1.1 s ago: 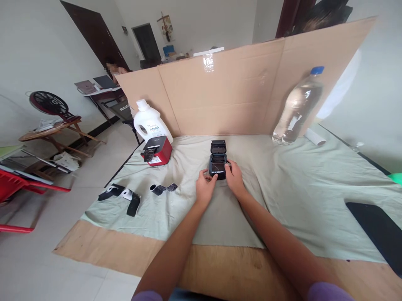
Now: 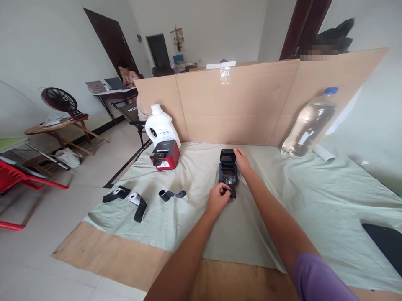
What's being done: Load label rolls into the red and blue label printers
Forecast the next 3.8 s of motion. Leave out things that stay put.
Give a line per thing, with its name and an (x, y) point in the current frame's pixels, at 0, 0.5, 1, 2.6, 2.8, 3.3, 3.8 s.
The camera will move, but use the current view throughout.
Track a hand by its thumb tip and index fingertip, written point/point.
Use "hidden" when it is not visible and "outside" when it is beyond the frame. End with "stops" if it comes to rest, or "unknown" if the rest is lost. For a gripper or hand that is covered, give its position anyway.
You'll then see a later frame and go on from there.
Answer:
black and blue label printer: (228, 173) (228, 177) (228, 176) (312, 175) (312, 175) (316, 176) (315, 177)
left hand: (229, 193)/(230, 191) (228, 193)/(230, 191) (229, 193)/(230, 191) (323, 187)/(310, 174) (326, 188)/(307, 173) (331, 193)/(310, 175) unknown
right hand: (234, 150)/(232, 149) (231, 168)/(229, 156) (231, 169)/(230, 158) (335, 161)/(315, 160) (334, 162)/(314, 160) (343, 163)/(320, 163) (346, 163)/(322, 163)

